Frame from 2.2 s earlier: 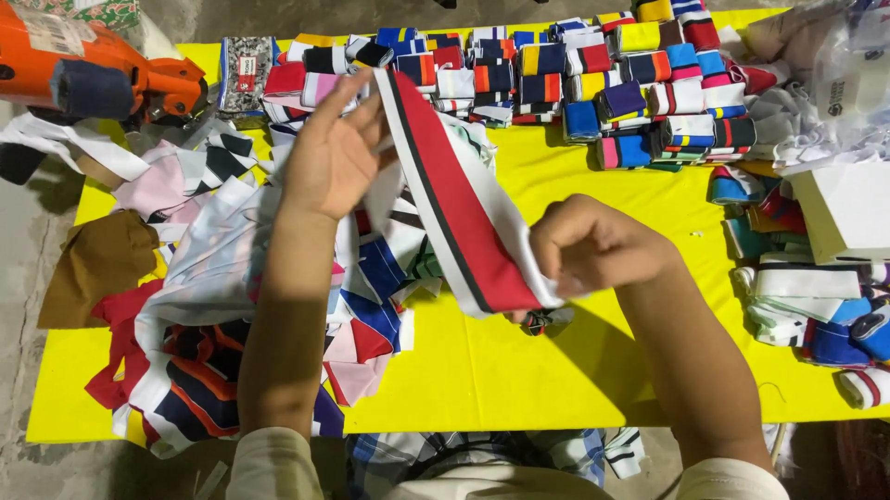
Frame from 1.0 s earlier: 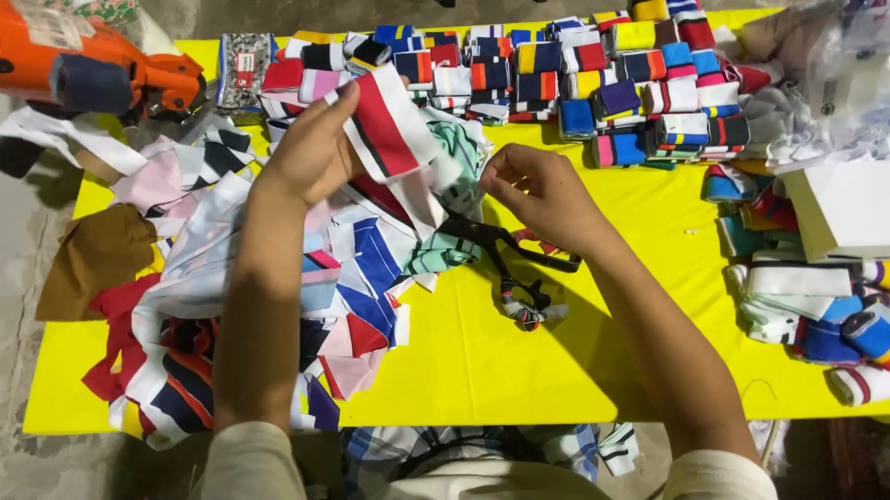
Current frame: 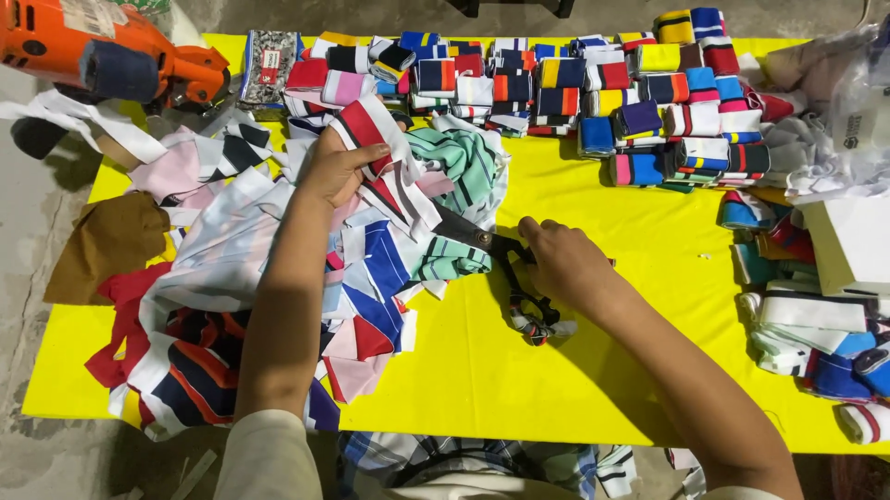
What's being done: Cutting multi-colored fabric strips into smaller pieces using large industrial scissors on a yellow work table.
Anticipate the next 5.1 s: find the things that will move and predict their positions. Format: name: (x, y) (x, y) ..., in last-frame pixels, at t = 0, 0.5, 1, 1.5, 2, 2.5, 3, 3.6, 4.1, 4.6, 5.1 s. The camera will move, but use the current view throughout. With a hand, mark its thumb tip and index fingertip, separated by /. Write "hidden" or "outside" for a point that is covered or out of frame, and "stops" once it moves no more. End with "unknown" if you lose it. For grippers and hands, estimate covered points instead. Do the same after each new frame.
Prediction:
red, white and black striped fabric strip: (378, 150) (373, 141) (319, 119) (315, 116) (325, 112) (342, 114) (346, 116) (349, 116) (358, 111) (318, 85) (302, 79)
large black scissors with cloth-wrapped handles: (495, 246) (494, 244) (514, 235) (540, 186) (493, 228) (485, 235) (495, 225) (490, 229) (478, 221) (485, 203) (460, 229)
left hand: (391, 154)/(377, 113) (393, 147)/(375, 107) (326, 104)/(300, 73) (326, 113)/(295, 71) (345, 128)/(320, 65) (368, 139)/(342, 74) (368, 151)/(351, 98) (376, 142)/(357, 79) (390, 143)/(363, 65) (357, 108)/(302, 34) (339, 103)/(283, 24)
right hand: (542, 270)/(523, 237) (536, 304)/(512, 247) (543, 280)/(524, 220) (575, 255)/(548, 162) (530, 278)/(491, 225) (518, 278)/(483, 232) (521, 265)/(482, 232) (512, 271)/(475, 230) (496, 266)/(470, 216) (501, 269)/(480, 203) (491, 294)/(456, 233)

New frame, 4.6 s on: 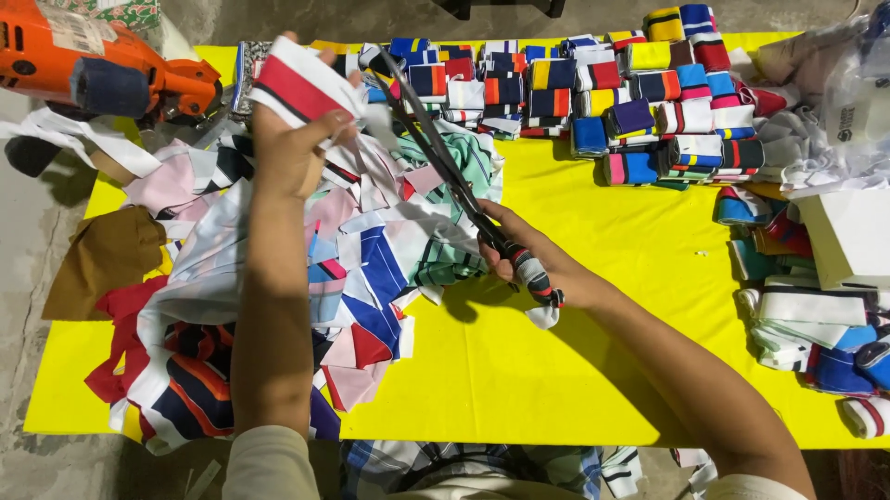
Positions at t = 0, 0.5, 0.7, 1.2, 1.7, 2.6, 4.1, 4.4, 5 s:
red, white and black striped fabric strip: (309, 90) (292, 86) (309, 88) (347, 99) (375, 114) (384, 114) (376, 115) (375, 110) (374, 104)
large black scissors with cloth-wrapped handles: (470, 204) (449, 231) (456, 224) (454, 218) (460, 218) stops
left hand: (348, 112)/(291, 40) (329, 108)/(272, 31) (350, 120)/(301, 33) (388, 141)/(353, 45) (405, 160)/(373, 145) (426, 169)/(379, 79) (415, 140)/(378, 101) (408, 136)/(380, 92) (416, 150)/(384, 97)
right hand: (495, 269)/(473, 203) (485, 294)/(450, 234) (494, 285)/(455, 223) (478, 292)/(462, 217) (472, 297)/(461, 240) (476, 290)/(463, 241) stops

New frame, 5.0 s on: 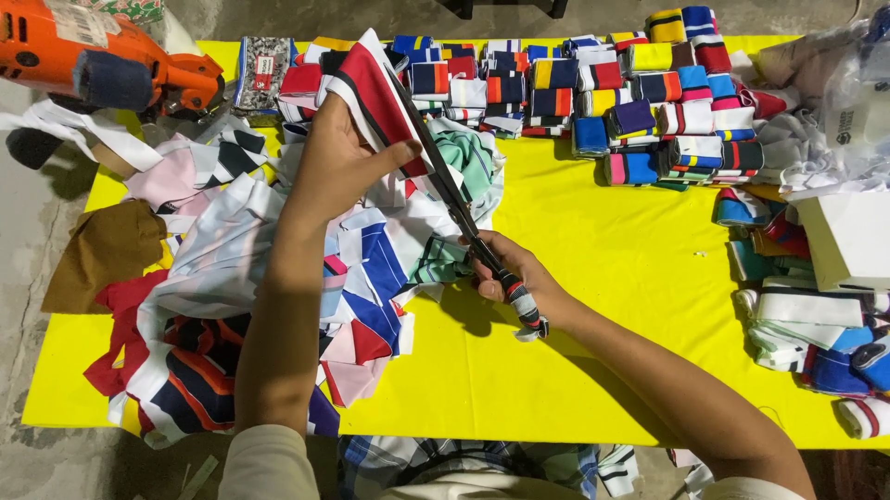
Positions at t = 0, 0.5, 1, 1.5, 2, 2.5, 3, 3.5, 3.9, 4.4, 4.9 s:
left hand: (415, 147)/(383, 93) (415, 140)/(375, 85) (424, 145)/(376, 89) (420, 152)/(381, 85) (416, 157)/(377, 73) (418, 159)/(380, 79) (420, 163)/(383, 80) (417, 163)/(381, 86) (413, 163)/(374, 80) (413, 162)/(374, 83) (416, 162)/(382, 88)

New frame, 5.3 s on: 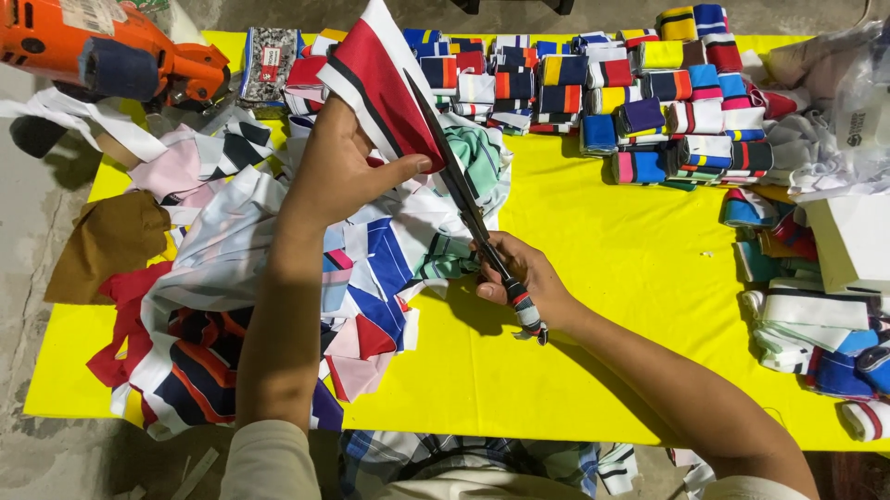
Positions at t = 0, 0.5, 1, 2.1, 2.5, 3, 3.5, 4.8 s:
large black scissors with cloth-wrapped handles: (469, 215) (469, 215) (473, 216) (468, 217) (472, 217) (468, 218) (468, 218) (518, 294)
left hand: (428, 160)/(398, 85) (427, 159)/(395, 84) (425, 159)/(389, 84) (421, 160)/(387, 77) (428, 164)/(396, 89) (422, 161)/(386, 81) (423, 163)/(387, 87) (406, 163)/(378, 91)
right hand: (474, 287)/(470, 251) (473, 286)/(469, 249) (482, 286)/(471, 248) (474, 285)/(472, 255) (478, 284)/(476, 256) (473, 284)/(472, 255) (474, 285)/(471, 255) (581, 344)/(546, 278)

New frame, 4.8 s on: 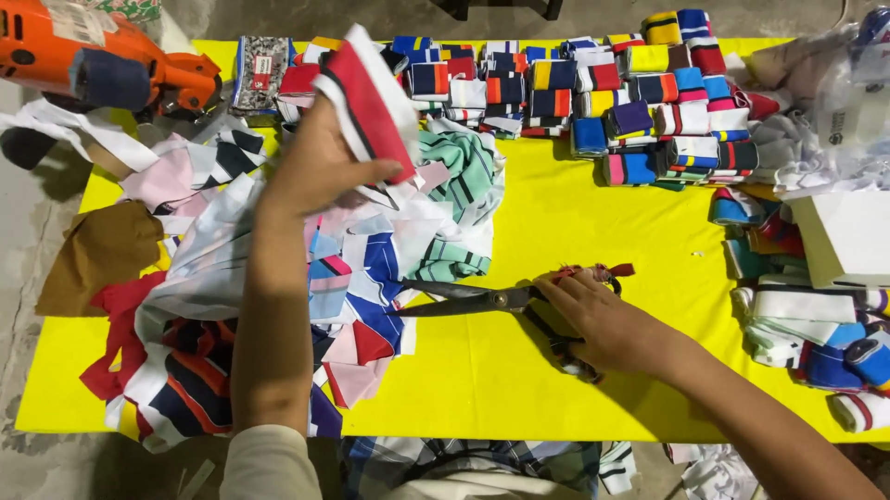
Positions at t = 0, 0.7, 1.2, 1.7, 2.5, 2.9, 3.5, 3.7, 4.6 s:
red, white and black striped fabric strip: (369, 104) (467, 180) (455, 149) (430, 144) (411, 165) stops
large black scissors with cloth-wrapped handles: (512, 299) (506, 300) (506, 300) (506, 300) (506, 300) (506, 300) (506, 300) (507, 296) (505, 271)
left hand: (398, 172)/(369, 102) (457, 260)/(466, 189) (474, 184)/(471, 164) (447, 171)/(448, 155) (416, 169)/(413, 140) (421, 166)/(416, 137) (423, 163)/(422, 140) stops
right hand: (575, 346)/(539, 282) (497, 216)/(484, 207) (498, 214)/(487, 206) (532, 193)/(513, 192) (560, 304)/(549, 283) (571, 323)/(543, 277) (563, 305)/(542, 272) (574, 326)/(537, 279) (576, 296)/(537, 259)

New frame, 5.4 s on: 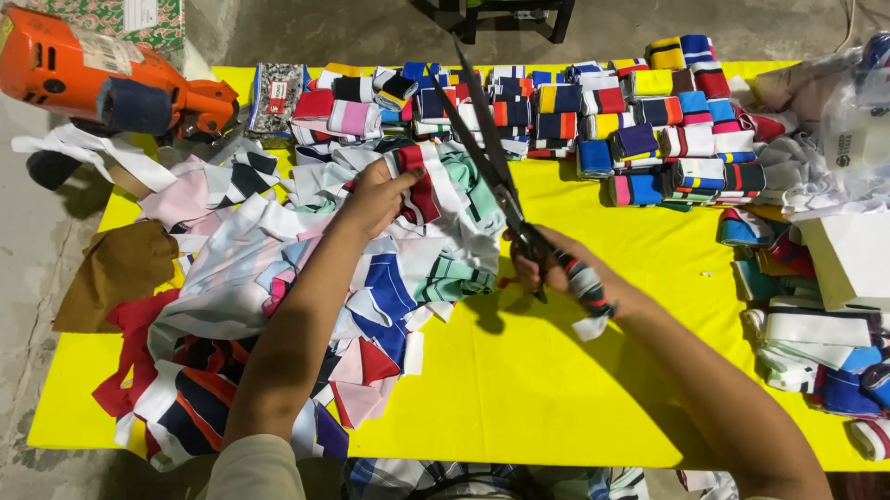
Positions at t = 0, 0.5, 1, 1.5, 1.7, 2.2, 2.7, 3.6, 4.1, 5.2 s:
red, white and black striped fabric strip: (421, 181) (358, 105) (335, 96) (368, 113) (382, 121) (417, 143) (426, 141) (388, 128) (405, 129) (390, 125)
large black scissors with cloth-wrapped handles: (512, 208) (482, 224) (470, 235) (482, 231) (483, 230) (487, 231) (493, 227) (482, 234) stops
left hand: (424, 173)/(424, 156) (377, 124)/(357, 85) (365, 126)/(337, 78) (402, 148)/(376, 109) (407, 167)/(389, 113) (443, 194)/(435, 138) (439, 163)/(440, 134) (412, 135)/(378, 95) (436, 164)/(404, 117) (419, 172)/(383, 104)
right hand: (534, 282)/(509, 262) (506, 295)/(489, 264) (494, 300)/(476, 264) (504, 293)/(485, 261) (506, 292)/(484, 255) (507, 294)/(486, 254) (507, 285)/(488, 251) (503, 302)/(485, 258) stops

